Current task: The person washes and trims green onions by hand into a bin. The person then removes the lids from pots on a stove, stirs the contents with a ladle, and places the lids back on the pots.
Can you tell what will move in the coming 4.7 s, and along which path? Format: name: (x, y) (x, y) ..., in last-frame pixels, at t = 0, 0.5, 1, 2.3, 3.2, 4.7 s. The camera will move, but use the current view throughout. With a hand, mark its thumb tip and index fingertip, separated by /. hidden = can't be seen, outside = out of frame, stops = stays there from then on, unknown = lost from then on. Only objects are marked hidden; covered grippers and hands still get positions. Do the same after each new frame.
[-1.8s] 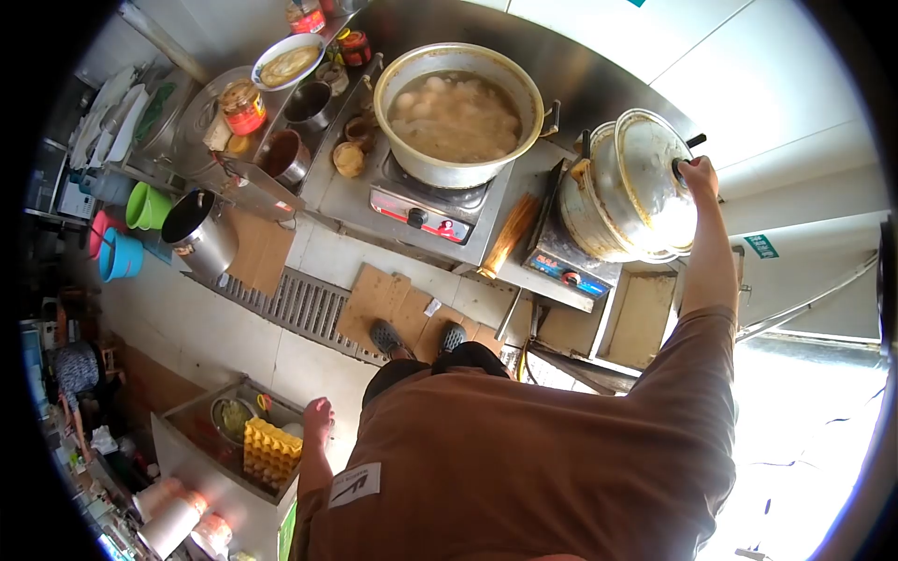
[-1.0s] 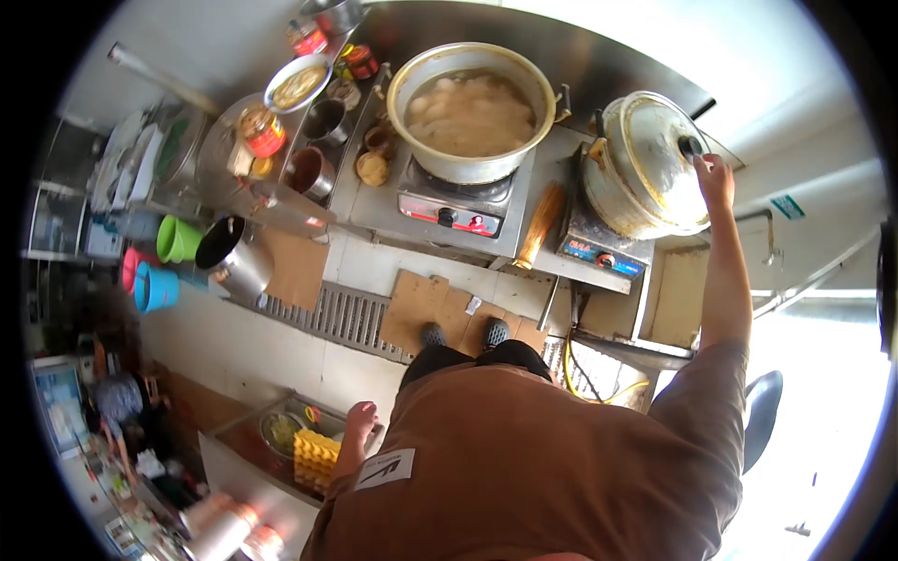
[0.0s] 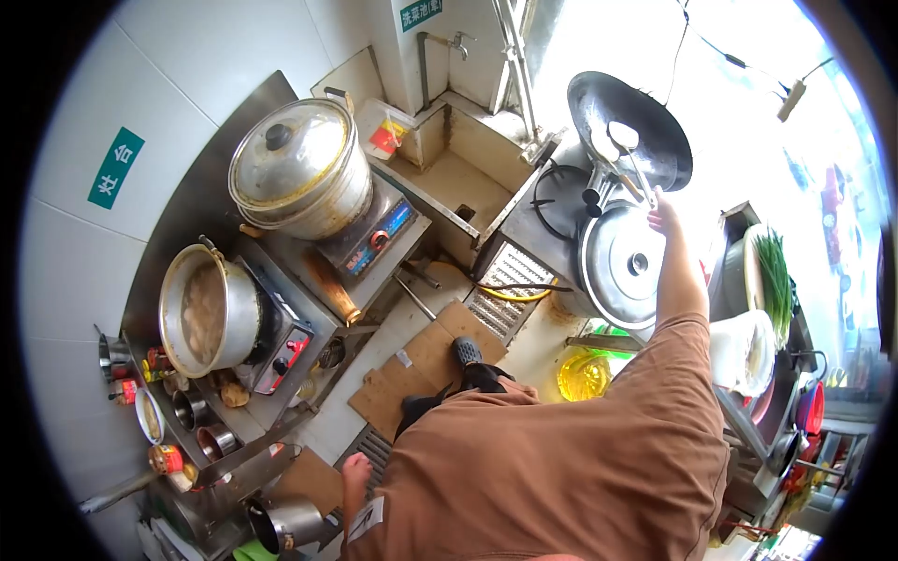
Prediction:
long-handled metal ladle: (636, 167) (655, 132) (305, 177) (158, 304) (171, 290) (170, 294)
left hand: (366, 457)/(367, 454) (368, 446)/(367, 447) (354, 466)/(361, 467) (371, 491)/(374, 489) (353, 485)/(356, 483) (356, 484)/(359, 482)
right hand: (653, 186)/(652, 204) (640, 156)/(639, 150) (371, 213)/(379, 213) (167, 276)/(159, 278) (180, 258)/(172, 259) (169, 262)/(171, 254)

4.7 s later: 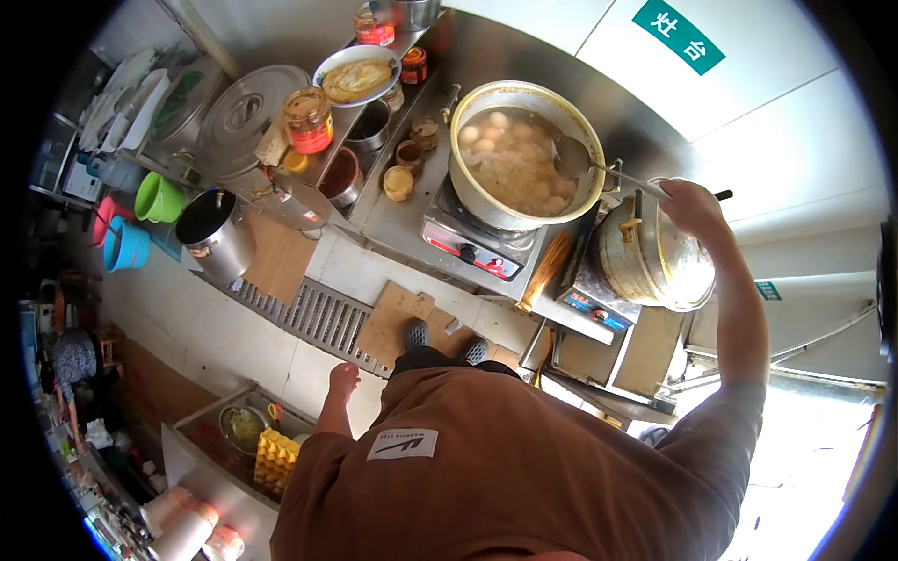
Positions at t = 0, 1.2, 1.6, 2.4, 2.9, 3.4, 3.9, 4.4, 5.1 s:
long-handled metal ladle: (612, 173) (571, 212) (558, 214) (531, 200) (521, 177) (527, 158) (551, 173) (663, 271) (703, 398)
left hand: (356, 368)/(358, 368) (357, 374)/(358, 374) (357, 369)/(358, 369) (354, 369)/(354, 369) (353, 369)/(354, 368) (350, 372)/(353, 371) (356, 363)/(357, 363) (375, 349)/(376, 352) (403, 336)/(405, 339)
right hand: (667, 201)/(668, 196) (635, 234)/(627, 229) (618, 243)/(608, 236) (575, 237)/(567, 237) (560, 216)/(553, 219) (565, 198)/(556, 195) (597, 227)/(587, 222) (686, 351)/(678, 336) (699, 424)/(694, 420)

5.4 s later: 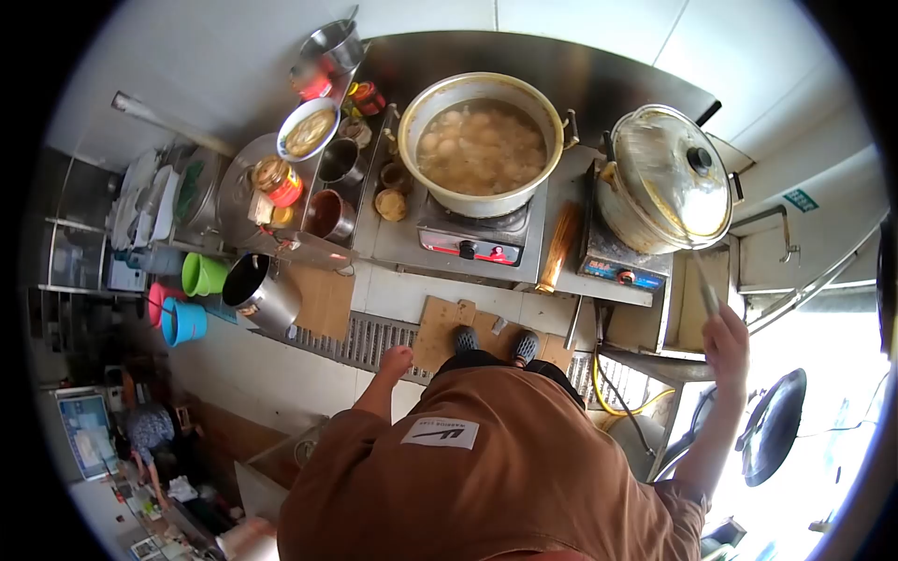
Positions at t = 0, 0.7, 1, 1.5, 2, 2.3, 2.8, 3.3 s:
long-handled metal ladle: (697, 264) (533, 175) (525, 176) (505, 175) (493, 168) (519, 158) (752, 252) (759, 256)
left hand: (409, 353)/(412, 357) (394, 394)/(397, 394) (393, 373)/(395, 373) (386, 387)/(389, 388) (386, 385)/(389, 386) (390, 377)/(393, 380) (416, 348)/(419, 349) (423, 343)/(425, 348)
right hand: (715, 316)/(711, 296) (590, 189)/(597, 198) (584, 190)/(587, 198) (562, 189)/(564, 198) (553, 199)/(545, 197) (584, 208)/(575, 203) (764, 326)/(758, 315) (763, 330)/(755, 317)

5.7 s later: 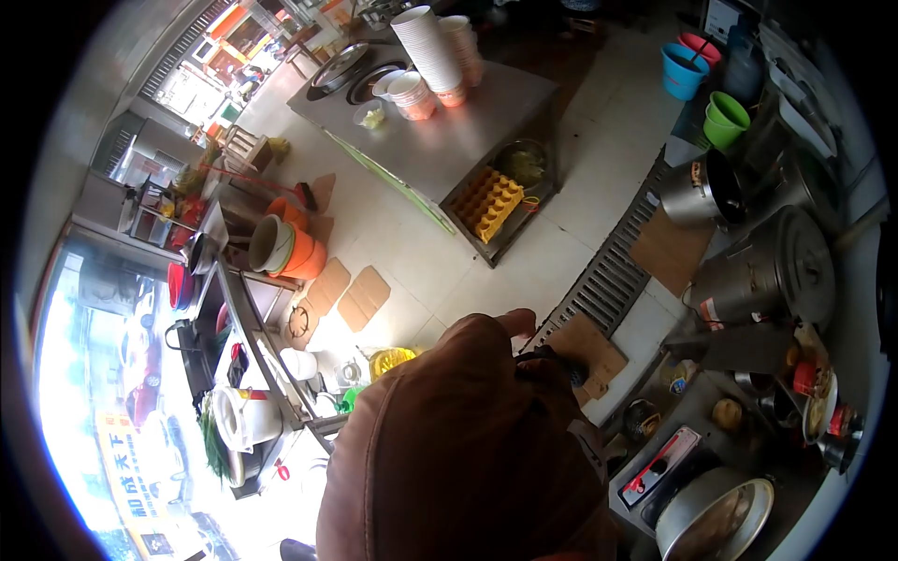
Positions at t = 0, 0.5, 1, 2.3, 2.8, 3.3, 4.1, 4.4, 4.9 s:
long-handled metal ladle: hidden hidden hidden (729, 547) outside (704, 556) outside outside outside

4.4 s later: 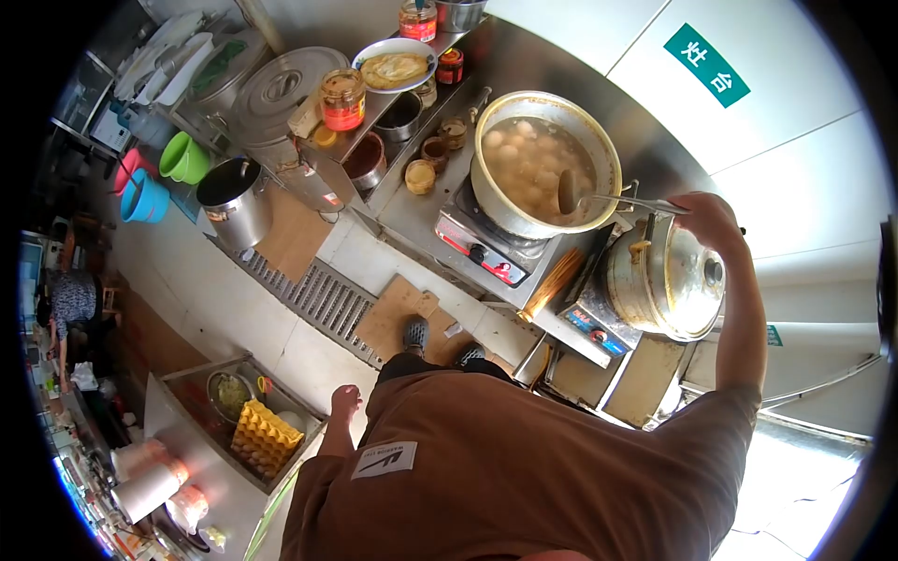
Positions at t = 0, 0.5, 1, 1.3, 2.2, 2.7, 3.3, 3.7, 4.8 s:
long-handled metal ladle: (617, 198) (581, 202) (578, 170) (594, 181) (536, 135) (542, 153) (552, 172) (568, 192) (631, 213)
left hand: (357, 389)/(359, 390) (357, 377)/(360, 376) (353, 385)/(355, 385) (354, 379)/(357, 379) (350, 395)/(352, 396) (353, 381)/(355, 380) (351, 388)/(354, 388) (353, 382)/(357, 382) (361, 370)/(363, 368)
right hand: (679, 222)/(675, 203) (651, 219)/(643, 206) (642, 200)/(636, 186) (652, 207)/(650, 199) (569, 149)/(565, 141) (569, 169)/(564, 159) (583, 189)/(582, 185) (598, 209)/(599, 207) (675, 230)/(670, 217)

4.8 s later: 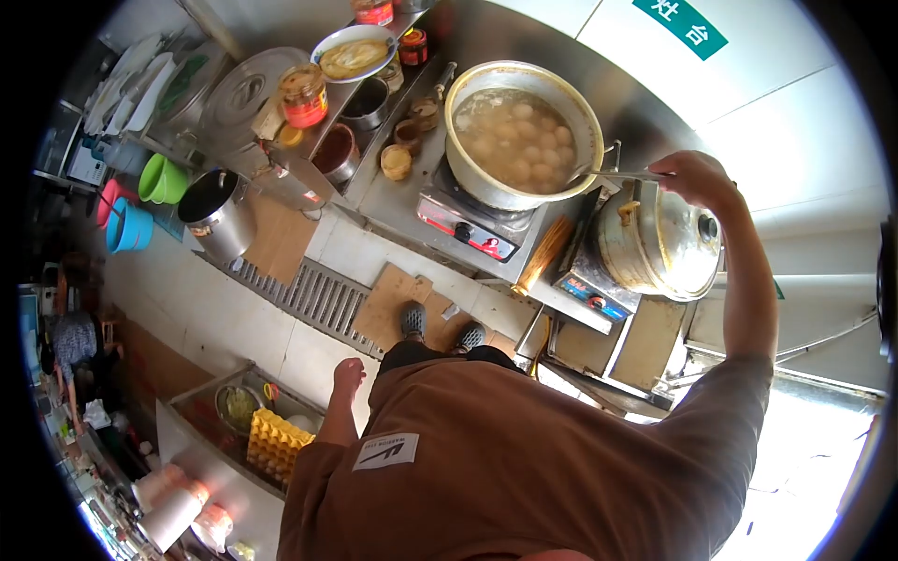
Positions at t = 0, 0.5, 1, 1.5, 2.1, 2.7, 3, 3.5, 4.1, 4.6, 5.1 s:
long-handled metal ladle: (615, 174) (588, 180) (586, 179) (576, 174) (551, 155) (548, 152) (577, 144) (536, 110) (540, 131) (543, 155) (553, 168)
right hand: (664, 188)/(657, 174) (624, 191)/(622, 183) (621, 192)/(616, 181) (615, 198)/(610, 184) (578, 182)/(576, 166) (576, 180)/(575, 163) (612, 175)/(608, 165) (563, 132)/(561, 123) (564, 155)/(564, 150) (572, 177)/(571, 173) (588, 189)/(580, 183)

